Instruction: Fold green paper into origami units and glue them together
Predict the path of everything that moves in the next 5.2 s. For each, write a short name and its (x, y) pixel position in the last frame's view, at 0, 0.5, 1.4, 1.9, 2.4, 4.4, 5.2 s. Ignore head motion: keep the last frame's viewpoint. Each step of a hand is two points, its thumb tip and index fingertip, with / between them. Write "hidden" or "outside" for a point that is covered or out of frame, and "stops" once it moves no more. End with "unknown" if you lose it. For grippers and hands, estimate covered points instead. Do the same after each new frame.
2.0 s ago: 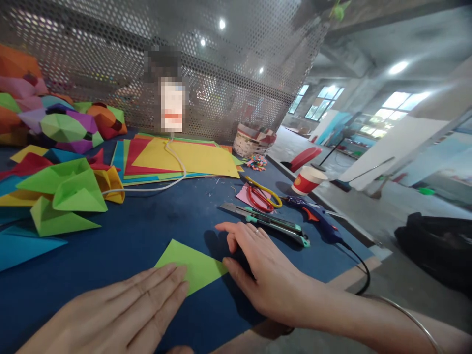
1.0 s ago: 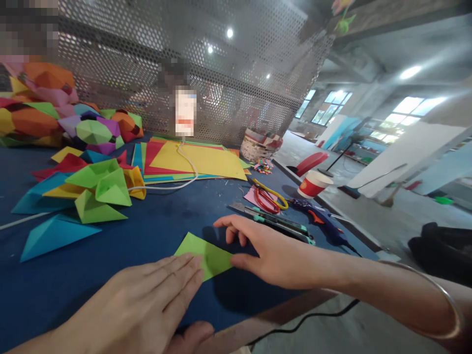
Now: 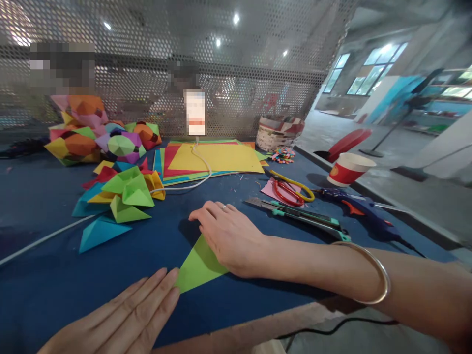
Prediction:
green origami paper sheet: (201, 265) (199, 261) (210, 256) (199, 267) (205, 261) hidden (188, 262)
right hand: (203, 229)/(190, 222) (202, 229)/(190, 222) (201, 228)/(190, 222) (199, 227)/(191, 221) (199, 226)/(191, 221) (264, 224)/(253, 235) (216, 226)/(199, 236)

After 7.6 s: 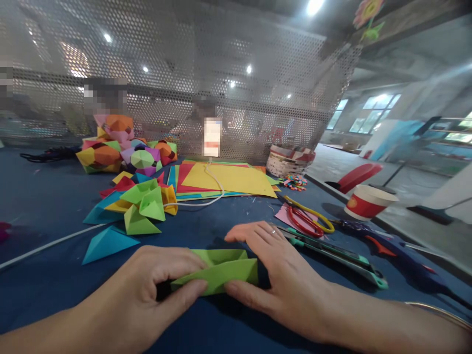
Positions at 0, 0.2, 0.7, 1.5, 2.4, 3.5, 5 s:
left hand: (206, 280)/(206, 304) (205, 274)/(201, 283) (209, 271)/(207, 242) (214, 263)/(189, 274) (211, 256)/(186, 270) (213, 258)/(183, 272) (206, 261)/(184, 281)
right hand: (224, 282)/(227, 253) (217, 286)/(228, 255) (218, 287)/(235, 283) (227, 270)/(232, 265) (230, 258)/(240, 268) (228, 262)/(241, 268) (229, 268)/(238, 274)

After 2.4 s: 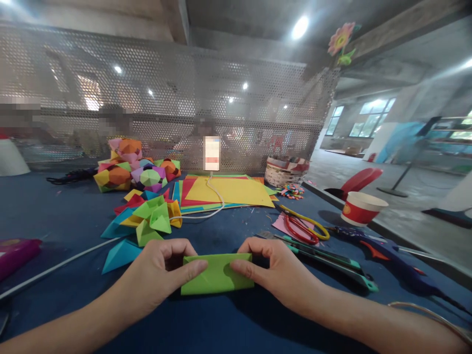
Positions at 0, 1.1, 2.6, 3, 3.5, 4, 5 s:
green origami paper sheet: (217, 273) (218, 275) (217, 284) (217, 294) (217, 300) (217, 303) (225, 298)
left hand: (213, 262)/(192, 276) (214, 263)/(189, 278) (208, 267)/(190, 286) (206, 274)/(191, 292) (206, 281)/(189, 300) (204, 278)/(189, 297) (180, 327)/(235, 321)
right hand: (229, 264)/(239, 273) (227, 267)/(240, 273) (228, 273)/(237, 279) (229, 281)/(236, 286) (230, 286)/(237, 291) (234, 290)/(239, 291) (236, 289)/(232, 269)

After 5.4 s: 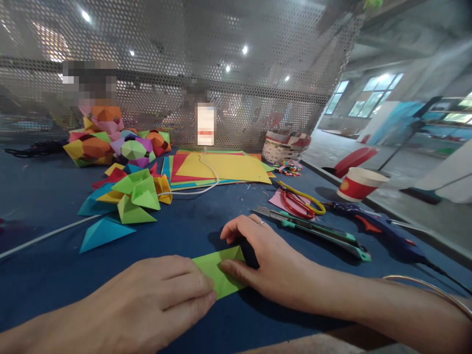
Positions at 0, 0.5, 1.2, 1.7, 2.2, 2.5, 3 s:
green origami paper sheet: (214, 275) (216, 270) (218, 275) (220, 274) (212, 279) (208, 278) (200, 280)
left hand: (184, 335)/(226, 304) (200, 317)/(224, 311) (198, 317)/(220, 307) (177, 310)/(220, 313) (181, 324)/(228, 315) (186, 332)/(223, 305) unknown
right hand: (225, 265)/(223, 244) (217, 294)/(215, 245) (246, 282)/(220, 244) (253, 263)/(225, 244) (211, 267)/(198, 250) (209, 258)/(200, 247) (207, 253)/(202, 245)

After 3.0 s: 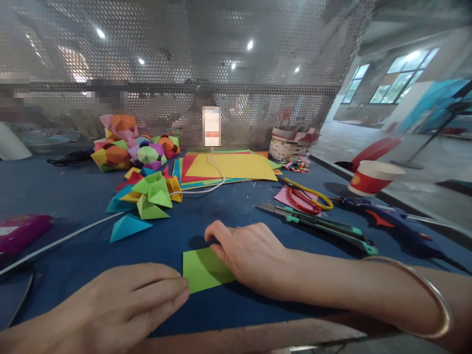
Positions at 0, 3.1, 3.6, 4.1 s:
green origami paper sheet: (209, 268) (214, 260) (220, 264) (222, 264)
right hand: (214, 245)/(210, 238) (223, 288)/(208, 243) (250, 280)/(242, 239) (225, 256)/(223, 238)

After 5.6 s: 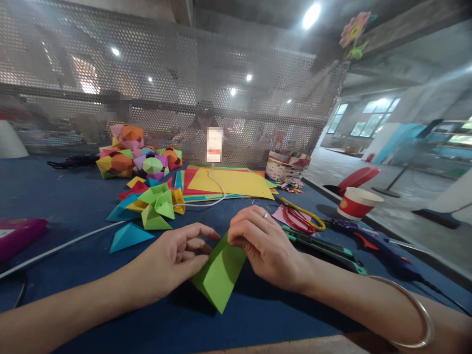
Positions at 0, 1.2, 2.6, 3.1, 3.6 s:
green origami paper sheet: (221, 272) (224, 266) (220, 262) (219, 263) (220, 257)
left hand: (228, 263)/(219, 244) (202, 257)/(210, 268) unknown
right hand: (233, 235)/(232, 247) (248, 283)/(235, 287) (228, 267)/(243, 272) (229, 268)/(240, 270) (233, 269)/(241, 272)

